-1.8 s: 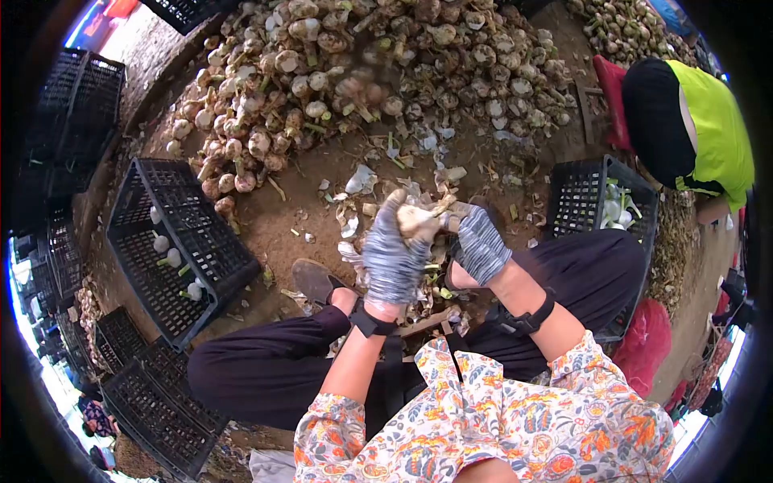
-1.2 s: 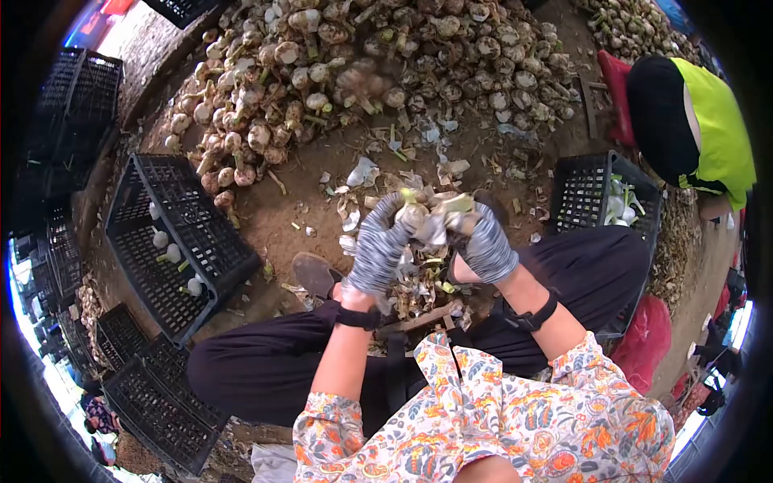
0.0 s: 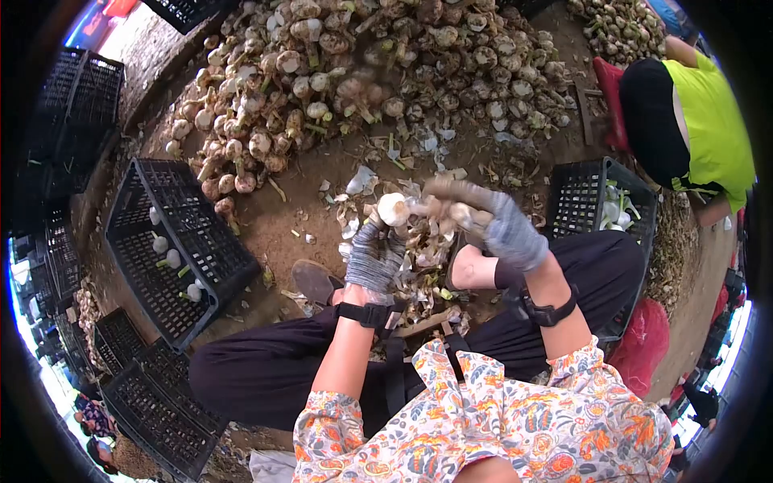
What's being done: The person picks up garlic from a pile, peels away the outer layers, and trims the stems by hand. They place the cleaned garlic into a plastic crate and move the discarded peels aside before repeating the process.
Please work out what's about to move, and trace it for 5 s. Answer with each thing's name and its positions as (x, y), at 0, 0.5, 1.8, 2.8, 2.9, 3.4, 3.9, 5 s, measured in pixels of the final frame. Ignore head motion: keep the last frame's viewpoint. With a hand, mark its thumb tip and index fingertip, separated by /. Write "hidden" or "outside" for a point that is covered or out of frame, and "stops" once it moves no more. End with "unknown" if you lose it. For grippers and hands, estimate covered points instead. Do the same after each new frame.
garlic bulb: (393, 209) (631, 193) hidden hidden hidden hidden hidden hidden
garlic bulb: hidden hidden (422, 200) (412, 211) (412, 217) (395, 226) (386, 229) (372, 237)
left hand: (379, 213)/(390, 203) (335, 130)/(315, 123) (429, 222)/(406, 181) (418, 225)/(407, 192) (405, 218)/(408, 193) (398, 222)/(397, 200) (384, 240)/(382, 203) (364, 250)/(361, 218)
right hand: (455, 212)/(440, 192) (626, 190)/(632, 179) (437, 183)/(432, 179) (437, 205)/(432, 196) (437, 210)/(432, 198) (426, 226)/(419, 210) (407, 228)/(402, 209) (396, 229)/(389, 219)

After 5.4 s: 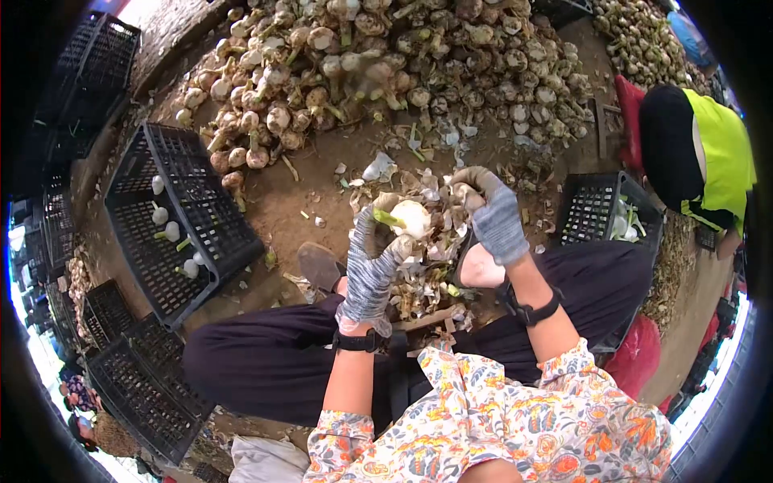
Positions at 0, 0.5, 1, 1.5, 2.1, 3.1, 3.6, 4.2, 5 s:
garlic bulb: (411, 220) (414, 220) (418, 222) (415, 221) (421, 222) (406, 232) (412, 240) (656, 218) hidden
left hand: (414, 241)/(393, 198) (411, 238)/(401, 201) (415, 238)/(404, 198) (415, 231)/(403, 205) (413, 231)/(407, 213) (394, 233)/(389, 218) (388, 231)/(397, 222) (320, 148)/(295, 136) (499, 220)/(502, 160)
right hand: (456, 195)/(449, 185) (472, 207)/(466, 197) (462, 205)/(453, 192) (438, 222)/(436, 211) (467, 198)/(466, 183) (425, 225)/(421, 209) (437, 222)/(424, 205) (655, 218)/(658, 210) (470, 177)/(455, 170)

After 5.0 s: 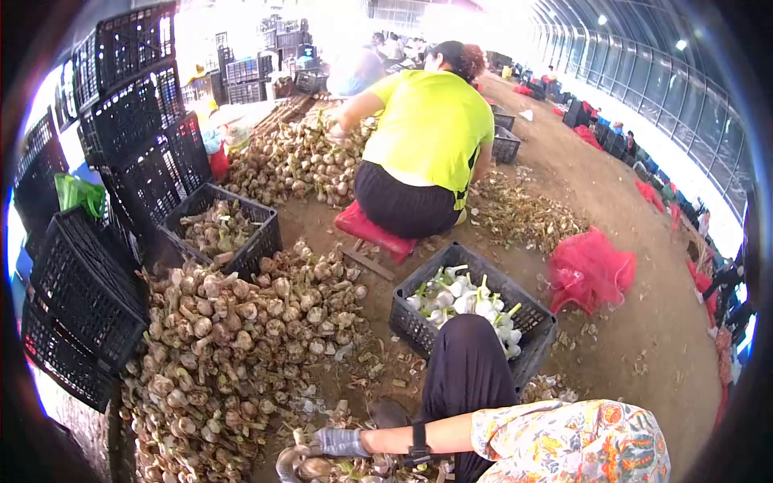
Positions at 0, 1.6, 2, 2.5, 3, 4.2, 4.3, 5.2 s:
garlic bulb: (312, 467) (358, 479) (359, 477) (327, 476) (334, 471) outside stops
left hand: (323, 470)/(292, 451) outside outside outside outside outside outside outside
right hand: (307, 453)/(302, 453) outside (333, 469)/(336, 478) (350, 475)/(329, 466) (307, 459)/(303, 455) outside outside outside

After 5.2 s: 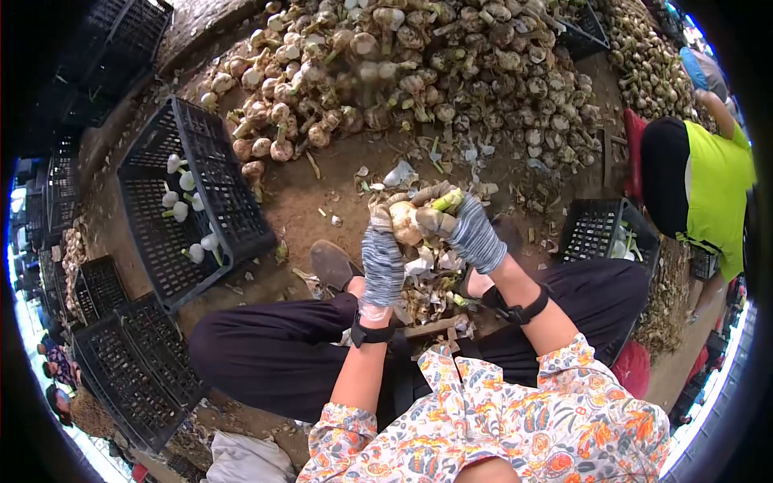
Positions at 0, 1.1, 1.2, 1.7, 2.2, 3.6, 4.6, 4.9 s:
garlic bulb: (406, 222) (404, 222) (405, 220) (414, 219) (426, 247) (434, 214) (431, 226) (433, 223)
left hand: (374, 208)/(404, 204) (404, 217)/(393, 195) (402, 214)/(403, 196) (414, 218)/(409, 198) (408, 219)/(420, 213) (428, 230)/(413, 204) (435, 238)/(428, 196) (436, 233)/(426, 198)
right hand: (426, 218)/(419, 205) (434, 230)/(432, 217) (447, 223)/(437, 216) (443, 222)/(443, 199) (444, 221)/(440, 208) (455, 218)/(455, 202) (481, 208)/(482, 176) (459, 218)/(456, 205)

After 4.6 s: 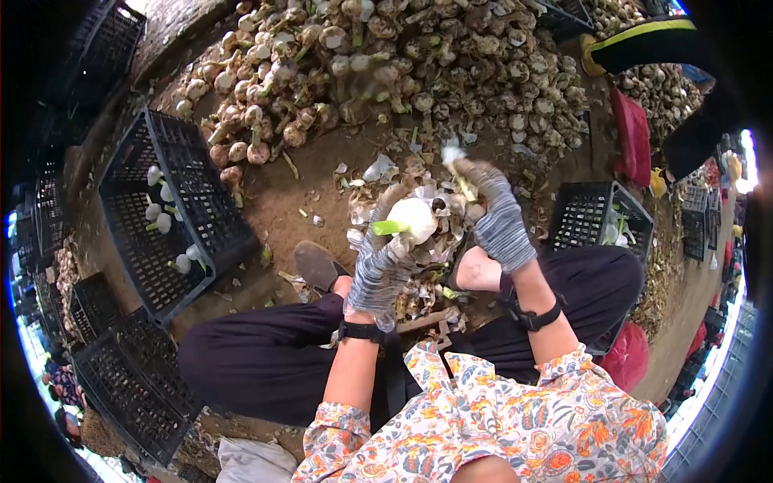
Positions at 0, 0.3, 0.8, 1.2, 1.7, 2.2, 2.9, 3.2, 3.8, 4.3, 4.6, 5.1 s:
garlic bulb: (413, 221) (415, 218) (412, 214) (382, 221) (358, 208) (238, 232) (188, 244) stops
garlic bulb: hidden hidden hidden hidden hidden hidden (386, 193) (416, 214) (430, 223) (416, 244) (408, 225) (397, 237)
left hand: (410, 241)/(403, 194) (411, 234)/(401, 196) (405, 227)/(397, 206) (352, 216)/(375, 202) (335, 207)/(353, 186) (213, 239)/(227, 209) (401, 212)/(373, 171) (439, 240)/(404, 192) (452, 251)/(415, 196) (389, 213)/(428, 224) (388, 212)/(401, 201) (376, 215)/(398, 208)
right hand: (461, 203)/(461, 168) (437, 216)/(434, 201) (435, 223)/(441, 201) (446, 231)/(438, 203) (410, 251)/(397, 243) (398, 141)/(406, 133) (414, 173)/(405, 170) (430, 202)/(426, 194) (460, 217)/(446, 200) (458, 249)/(443, 227) (426, 237)/(432, 211) (431, 243)/(425, 224)

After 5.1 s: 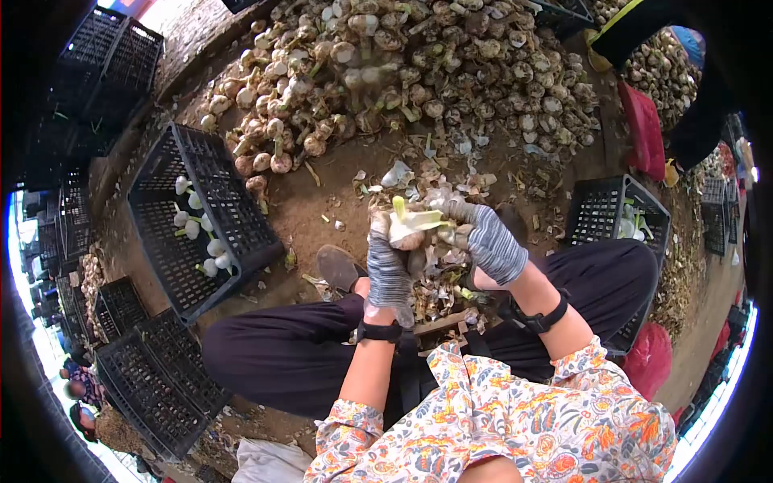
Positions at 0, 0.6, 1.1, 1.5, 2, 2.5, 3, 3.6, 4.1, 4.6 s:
garlic bulb: (406, 232) (414, 225) (426, 231) (429, 233) (425, 227) (435, 231) (407, 228) (307, 230) (203, 255) (203, 255)
left hand: (385, 212)/(407, 206) (420, 227)/(403, 205) (408, 220)/(417, 206) (427, 239)/(424, 212) (437, 248)/(420, 208) (433, 245)/(419, 208) (382, 219)/(396, 207) (278, 229)/(291, 212) (265, 209)/(281, 191) (403, 205)/(378, 176)
right hand: (436, 236)/(432, 219) (443, 226)/(449, 199) (463, 220)/(457, 202) (481, 200)/(479, 182) (454, 220)/(448, 209) (470, 202)/(468, 197) (467, 215)/(457, 205) (438, 193)/(443, 186) (431, 118)/(428, 108) (413, 180)/(405, 176)

